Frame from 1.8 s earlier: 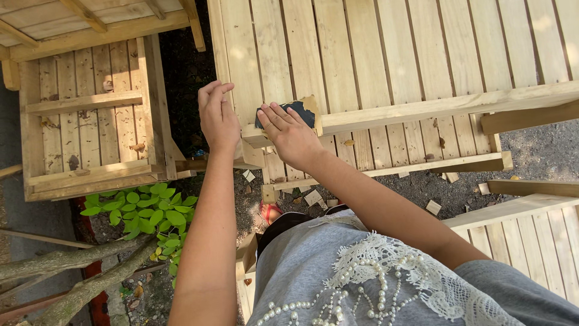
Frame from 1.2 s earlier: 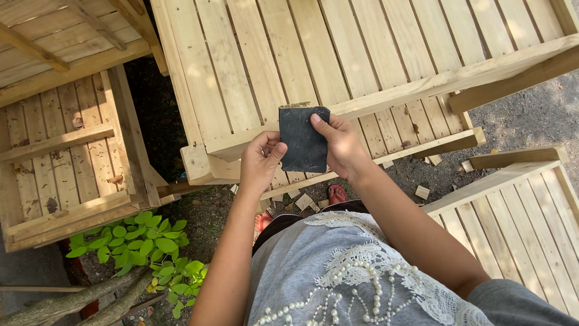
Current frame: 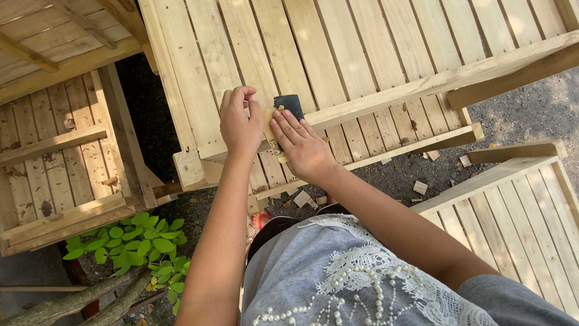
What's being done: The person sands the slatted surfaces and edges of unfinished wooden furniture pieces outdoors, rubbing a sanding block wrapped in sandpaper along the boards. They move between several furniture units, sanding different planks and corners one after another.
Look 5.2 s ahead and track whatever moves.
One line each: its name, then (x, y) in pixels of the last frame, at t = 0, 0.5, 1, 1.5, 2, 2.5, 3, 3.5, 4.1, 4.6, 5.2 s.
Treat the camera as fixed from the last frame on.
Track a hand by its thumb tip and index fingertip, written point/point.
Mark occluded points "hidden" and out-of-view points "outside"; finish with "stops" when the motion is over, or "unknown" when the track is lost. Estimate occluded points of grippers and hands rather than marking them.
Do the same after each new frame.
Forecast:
black and tan folded sandpaper: (285, 116) (291, 114) (337, 103) (315, 121) (323, 121) (386, 98) (337, 107) (313, 123) (378, 119) (390, 115) (403, 106)
left hand: (252, 97)/(253, 93) (251, 106)/(255, 98) (245, 97)/(253, 93) (264, 108)/(267, 102) (296, 138)/(286, 125) (299, 140)/(288, 128) (295, 139)/(286, 131) (315, 114)/(308, 91) (399, 90)/(403, 80) (436, 70)/(437, 67) (465, 61)/(458, 62)
right hand: (291, 149)/(275, 119) (298, 146)/(286, 118) (322, 140)/(312, 107) (322, 151)/(312, 121) (335, 149)/(325, 121) (353, 120)/(359, 95) (334, 136)/(332, 103) (312, 153)/(306, 127) (361, 149)/(363, 123) (370, 144)/(372, 121) (390, 140)/(387, 118)

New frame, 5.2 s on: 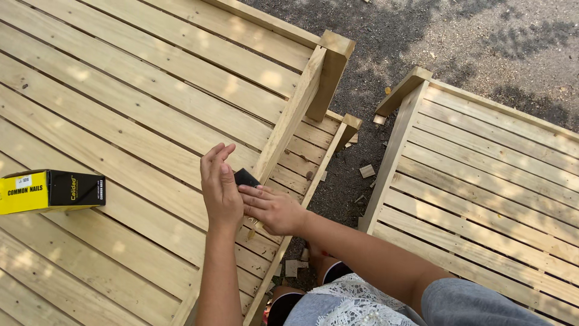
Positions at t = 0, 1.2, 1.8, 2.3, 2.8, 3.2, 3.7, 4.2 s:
black and tan folded sandpaper: (246, 184) (272, 163) (272, 186) (264, 155) (275, 166) (277, 167) (271, 139) (277, 154)
left hand: (221, 163)/(232, 147) (237, 158)/(245, 152) (228, 159)/(244, 148) (220, 167)/(242, 147) (255, 180)/(243, 162) (254, 178)/(238, 159) (252, 181)/(236, 159) (246, 183)/(233, 163)
right hand: (262, 215)/(241, 206) (278, 186)/(259, 163) (275, 204)/(254, 180) (270, 196)/(254, 170) (279, 188)/(262, 164) (276, 181)/(263, 160) (280, 184)/(264, 160) (278, 168)/(263, 147)

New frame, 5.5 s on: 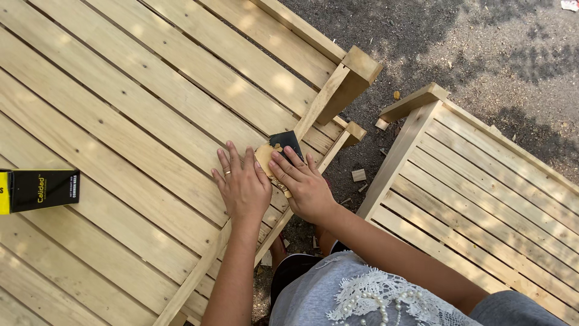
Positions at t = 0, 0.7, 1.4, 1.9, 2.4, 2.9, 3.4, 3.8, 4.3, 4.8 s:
black and tan folded sandpaper: (280, 154) (296, 134) (285, 146) (281, 120) (321, 92) (341, 63) (308, 118) (283, 112) (302, 106) (297, 114)
left hand: (256, 163)/(248, 148) (254, 167)/(239, 146) (256, 168)/(239, 144) (249, 164)/(236, 144) (247, 165)/(235, 143) (255, 156)/(246, 135) (276, 104)/(277, 88) (281, 132)/(277, 120) (311, 116)/(293, 93) (307, 140)/(297, 98)
right hand: (285, 177)/(268, 153) (300, 155)/(284, 133) (290, 167)/(272, 141) (293, 150)/(280, 130) (321, 123)/(309, 98) (331, 97)/(326, 72) (320, 103)/(307, 113) (337, 52)/(337, 53) (322, 59)/(323, 58) (320, 60)/(320, 62)

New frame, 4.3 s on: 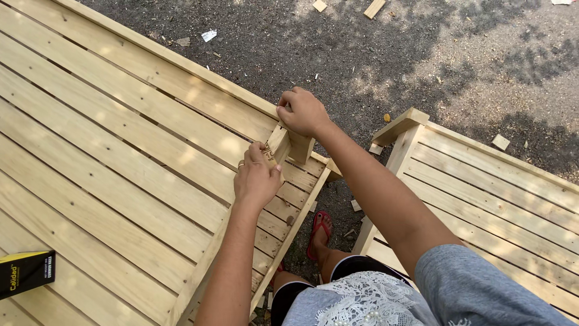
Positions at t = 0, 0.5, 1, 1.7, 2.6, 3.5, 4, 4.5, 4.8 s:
black and tan folded sandpaper: (266, 156) (259, 166) (258, 158) (265, 145) (247, 169) (250, 167) (262, 143) (259, 145) (220, 211)
left hand: (276, 164)/(257, 144) (273, 189)/(257, 151) (273, 170)/(269, 142) (277, 157)/(273, 128) (266, 186)/(255, 157) (269, 184)/(260, 153) (278, 161)/(271, 131) (273, 159)/(264, 132) (244, 224)/(229, 195)
right hand: (280, 109)/(283, 107) (277, 110)/(280, 110) (280, 100)/(283, 105) (278, 95)/(281, 100) (275, 96)/(280, 101) (267, 114)/(270, 84) (269, 109)/(275, 79) stops

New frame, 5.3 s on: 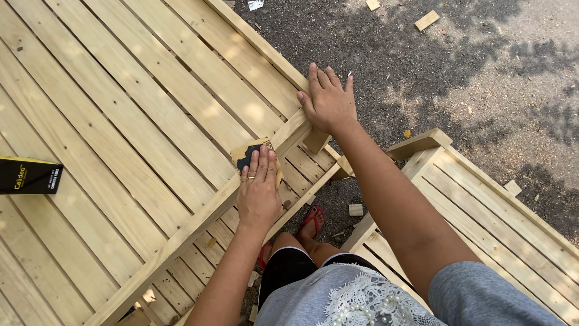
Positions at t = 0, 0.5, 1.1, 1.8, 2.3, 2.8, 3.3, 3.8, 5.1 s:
black and tan folded sandpaper: (254, 158) (252, 163) (256, 154) (317, 112) (326, 114) (345, 122) (383, 82) (339, 101) (352, 125)
left hand: (269, 181)/(271, 151) (270, 184)/(268, 153) (271, 177)/(272, 144) (331, 136)/(333, 107) (343, 134)/(345, 112) (327, 113)/(338, 117) (312, 115)/(306, 98) (300, 103)/(286, 88) (300, 99)/(289, 90)
right hand: (300, 92)/(315, 65) (301, 94)/(315, 66) (300, 92)/(309, 63) (381, 99)/(379, 86) (381, 114)/(381, 101) (401, 124)/(374, 114) (375, 93)/(386, 69) (319, 121)/(315, 98) (332, 133)/(327, 110)

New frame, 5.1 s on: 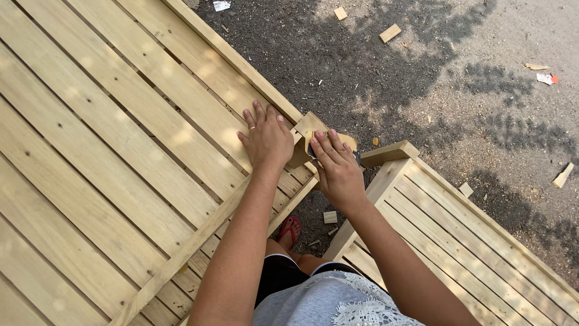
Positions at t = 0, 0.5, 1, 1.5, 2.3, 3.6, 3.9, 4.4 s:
black and tan folded sandpaper: (332, 145) (325, 129) (322, 125) (325, 142) (323, 141) (306, 127) (317, 135) (335, 147)
left hand: (278, 117)/(266, 105) (280, 119)/(268, 107) (278, 122)/(268, 112) (288, 126)/(281, 109) (291, 128)/(282, 105) stops
right hand: (312, 152)/(307, 129) (311, 148)/(307, 125) (306, 153)/(303, 127) (306, 157)/(303, 131) (308, 140)/(309, 118) (314, 143)/(309, 132) (314, 134)/(309, 119) (338, 161)/(336, 142)

